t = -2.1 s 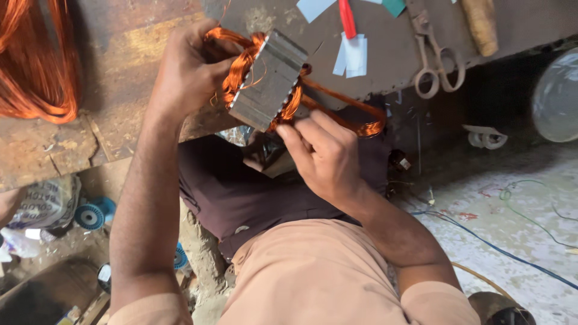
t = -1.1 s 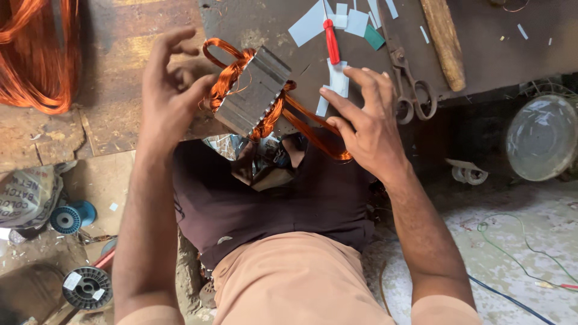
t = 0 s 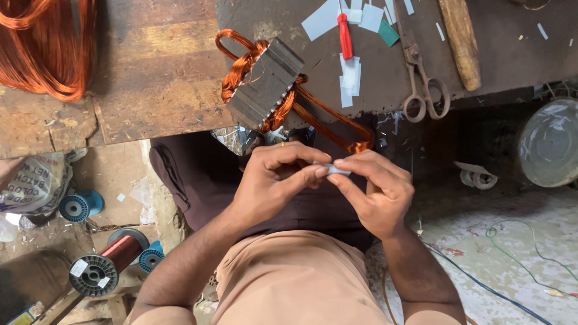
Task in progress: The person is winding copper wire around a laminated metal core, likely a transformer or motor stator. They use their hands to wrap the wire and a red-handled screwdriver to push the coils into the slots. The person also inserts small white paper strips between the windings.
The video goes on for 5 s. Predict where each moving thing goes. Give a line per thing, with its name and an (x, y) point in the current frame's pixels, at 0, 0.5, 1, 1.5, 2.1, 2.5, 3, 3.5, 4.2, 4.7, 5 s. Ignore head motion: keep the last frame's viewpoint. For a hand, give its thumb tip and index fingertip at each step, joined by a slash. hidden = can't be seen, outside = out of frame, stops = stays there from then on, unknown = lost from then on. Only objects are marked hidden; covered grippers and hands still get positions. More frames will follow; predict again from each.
laminated metal stator with copper windings: (265, 84) (265, 84) (265, 84) (269, 81) (262, 81) (260, 78) (253, 75) (268, 82) (293, 78) (279, 81) (275, 83)
long copper wire coil loop: (334, 124) (334, 124) (334, 124) (359, 111) (362, 109) (359, 111) (355, 112) (357, 111) (332, 143) (321, 130) (313, 126)
small white paper strip: (336, 169) (333, 187) (312, 104) hidden hidden hidden hidden hidden hidden hidden hidden
left hand: (321, 171)/(326, 160) (328, 193)/(325, 183) (174, 73)/(176, 74) (249, 57)/(243, 32) (260, 55)/(259, 47) (264, 55)/(261, 41) (257, 52)/(257, 36) (252, 40)/(252, 22) (240, 45)/(245, 36) (250, 54)/(253, 51) (244, 71)/(253, 66)
right hand: (333, 176)/(342, 163) (332, 192)/(338, 184) (312, 115)/(318, 109) (307, 101)/(310, 96) (307, 96)/(312, 88) (310, 107)/(304, 90) (305, 109)/(300, 90) (281, 142)/(291, 122) (342, 96)/(326, 102) (312, 108)/(327, 97) (314, 110)/(316, 100)

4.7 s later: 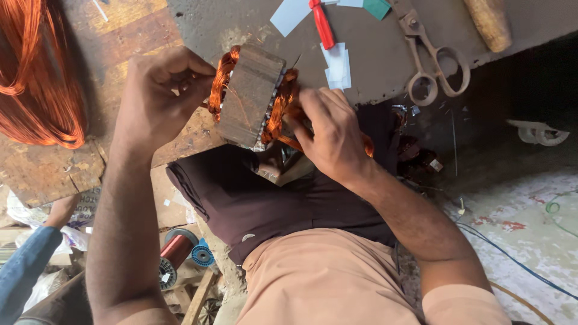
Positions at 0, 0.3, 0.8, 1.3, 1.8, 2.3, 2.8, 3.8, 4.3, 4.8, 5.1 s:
long copper wire coil loop: (298, 144) (292, 137) (290, 133) (294, 134) (316, 164) (315, 157) stops
small white paper strip: (335, 80) (335, 80) (335, 80) (335, 80) (335, 80) (335, 80) (320, 147) (307, 126) hidden hidden hidden
left hand: (208, 80)/(211, 76) (212, 95)/(218, 89) (215, 94)/(218, 90) (205, 97)/(212, 91) (222, 85)/(233, 66) (220, 84)/(229, 68) (251, 164)/(247, 150) (144, 148)/(156, 148) (174, 128)/(174, 131) (193, 65)/(192, 61) (215, 80)/(218, 70)
right hand: (286, 120)/(298, 107) (287, 124)/(286, 113) (287, 122)/(287, 117) (284, 119)/(289, 114) (282, 131)/(280, 121) (338, 117)/(337, 100) (338, 145)/(337, 135) (320, 137)/(323, 134) (283, 124)/(288, 120) (280, 123)/(286, 120) (295, 135)/(283, 120)

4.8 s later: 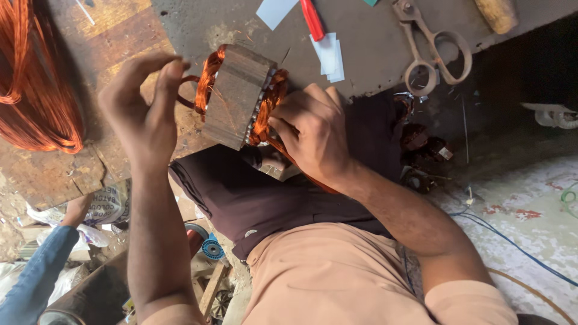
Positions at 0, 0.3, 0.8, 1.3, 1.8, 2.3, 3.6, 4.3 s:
laminated metal stator with copper windings: (238, 97) (234, 100) (237, 96) (221, 99) (193, 66) (221, 109) (218, 107) hidden
long copper wire coil loop: (298, 162) (298, 162) (298, 162) (316, 145) (319, 132) (342, 120) (337, 119) (344, 122)
left hand: (178, 67)/(176, 62) (205, 80)/(207, 69) (185, 54)/(188, 44) (243, 102)/(191, 43) (187, 72)/(132, 41) (188, 97)/(155, 76) (226, 88)/(229, 56) (253, 72)/(268, 65)
right hand: (272, 123)/(279, 119) (289, 134)/(275, 119) (324, 143)/(321, 130) (376, 147)/(371, 151) (415, 166)/(400, 151) (437, 131)/(444, 126) (423, 134)/(426, 125) (432, 141)/(432, 134)

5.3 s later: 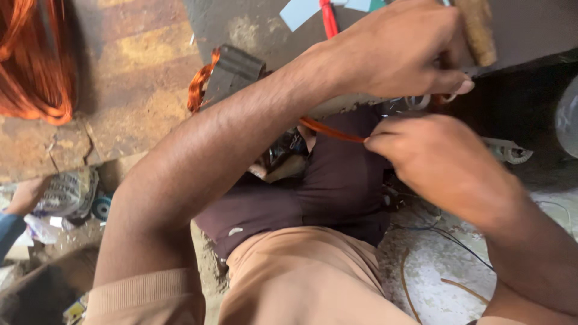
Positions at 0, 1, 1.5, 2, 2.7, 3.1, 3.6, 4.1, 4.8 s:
laminated metal stator with copper windings: (231, 83) (231, 83) (231, 83) (234, 100) (233, 97) (231, 98) stops
long copper wire coil loop: (336, 131) (344, 63) (308, 112) (303, 122) (301, 103) (299, 98) (298, 94) (292, 91) (287, 90)
right hand: (395, 151)/(375, 141) (343, 76)/(331, 51) (280, 122)/(274, 114) (281, 126)/(276, 119) (279, 120)/(282, 117) (271, 113)/(281, 116) (268, 111)/(280, 112) (268, 107)/(274, 102) (276, 105)/(274, 98)

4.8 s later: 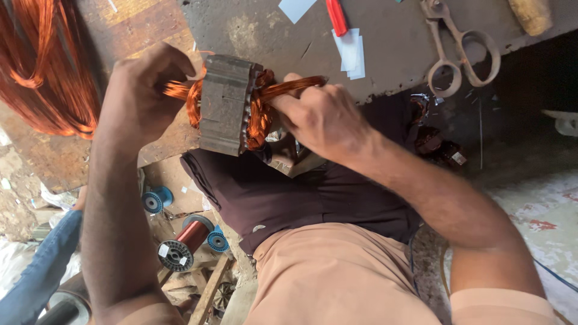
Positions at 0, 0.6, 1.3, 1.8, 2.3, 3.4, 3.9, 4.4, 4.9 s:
laminated metal stator with copper windings: (226, 105) (225, 104) (218, 104) (231, 113) (232, 112) (232, 92) (234, 96) stops
long copper wire coil loop: (289, 88) (289, 85) (287, 93) (291, 80) (291, 77) (288, 124) (292, 131) (291, 139) (297, 129)
left hand: (188, 91)/(196, 75) (189, 91)/(192, 82) (200, 91)/(198, 76) (215, 117)/(213, 92) (207, 118)/(210, 83) (186, 91)/(180, 58) (194, 100)/(211, 83) (197, 107)/(219, 86) (200, 107)/(223, 84)
right hand: (278, 105)/(276, 98) (274, 105)/(279, 103) (275, 117)/(264, 105) (273, 103)/(290, 103) (274, 107)/(283, 100) (292, 86)/(294, 78) (296, 107)/(294, 85) (289, 111)/(288, 101) (297, 98)/(297, 91)

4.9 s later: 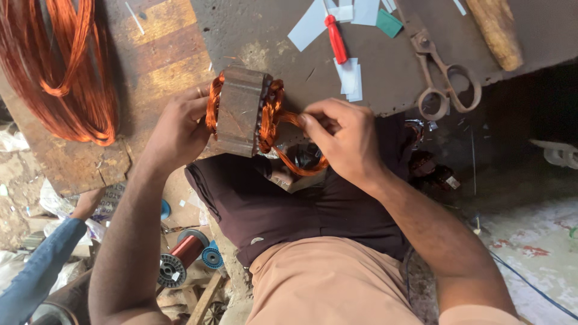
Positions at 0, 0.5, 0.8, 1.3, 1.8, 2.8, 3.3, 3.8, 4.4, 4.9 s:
laminated metal stator with copper windings: (242, 112) (244, 113) (244, 114) (241, 115) (239, 115) (235, 122) (235, 122) (231, 119) (234, 121) (241, 120)
long copper wire coil loop: (300, 144) (297, 154) (306, 148) (292, 160) (304, 148) (292, 169) (291, 167) (288, 162) (292, 162) (299, 169)
left hand: (210, 119)/(234, 100) (215, 123)/(234, 107) (210, 129)/(231, 110) (209, 130)/(232, 113) (209, 132)/(231, 109) (229, 127)/(235, 107) (227, 123)/(234, 103) (215, 114)/(222, 102) (228, 115)/(231, 89) (233, 115)/(240, 83)
right hand: (301, 116)/(302, 110) (296, 127)/(299, 123) (319, 132)/(318, 121) (276, 126)/(281, 122) (312, 128)/(312, 118) (283, 136)/(287, 128) (279, 132)/(291, 127) (276, 130)/(282, 124) (282, 129)/(292, 125) (303, 133)/(306, 131)

